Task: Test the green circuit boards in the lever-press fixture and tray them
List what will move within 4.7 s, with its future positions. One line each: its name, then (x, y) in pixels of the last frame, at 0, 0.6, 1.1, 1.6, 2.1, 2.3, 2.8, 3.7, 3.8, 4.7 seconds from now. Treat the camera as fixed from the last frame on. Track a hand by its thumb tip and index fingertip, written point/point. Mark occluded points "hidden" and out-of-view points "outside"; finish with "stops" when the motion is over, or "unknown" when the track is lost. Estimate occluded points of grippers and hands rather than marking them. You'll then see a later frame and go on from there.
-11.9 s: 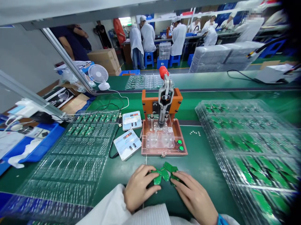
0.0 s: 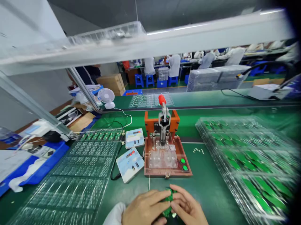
red-handled press lever: (162, 100) (162, 100) (162, 100) (162, 100) (162, 100) (162, 100) (161, 98) (165, 143) (165, 147) (166, 147)
green circuit board: hidden (155, 172) (157, 158) stops
green circuit board: hidden (180, 185) (169, 159) (168, 159) (167, 159) (166, 160) (166, 160) (166, 160) (166, 160) hidden
left hand: (169, 220)/(172, 204) (157, 181)/(157, 176) (158, 165)/(158, 160) (157, 163)/(158, 161) (164, 184)/(170, 180) (172, 195)/(180, 191) (171, 194)/(178, 193) (177, 197)/(181, 195) (175, 198)/(180, 196) unknown
right hand: (171, 203)/(167, 188) (182, 186)/(179, 175) (171, 158)/(167, 152) (170, 158)/(165, 152) (170, 158)/(166, 154) (179, 148)/(175, 144) (161, 82)/(154, 93) (167, 159)/(162, 152) (167, 158)/(163, 151) (167, 158)/(165, 152)

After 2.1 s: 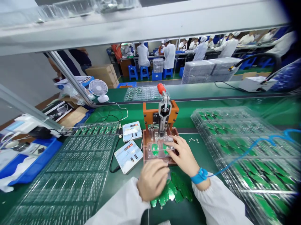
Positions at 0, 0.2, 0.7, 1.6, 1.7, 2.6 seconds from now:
red-handled press lever: (161, 89) (161, 89) (161, 88) (166, 134) (167, 137) (167, 137)
left hand: (164, 173)/(169, 168) (171, 181)/(178, 177) (169, 180)/(176, 179) (175, 183)/(179, 180) (174, 184)/(178, 181) unknown
right hand: (168, 148)/(164, 144) (178, 138)/(173, 134) (161, 69)/(152, 83) (168, 149)/(165, 142) (168, 148)/(166, 142) (168, 148)/(168, 142)

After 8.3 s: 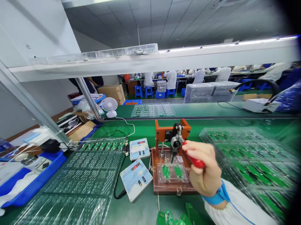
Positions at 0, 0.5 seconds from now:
red-handled press lever: (196, 159) (175, 106)
right hand: (194, 163)/(183, 149) (170, 97)/(168, 106)

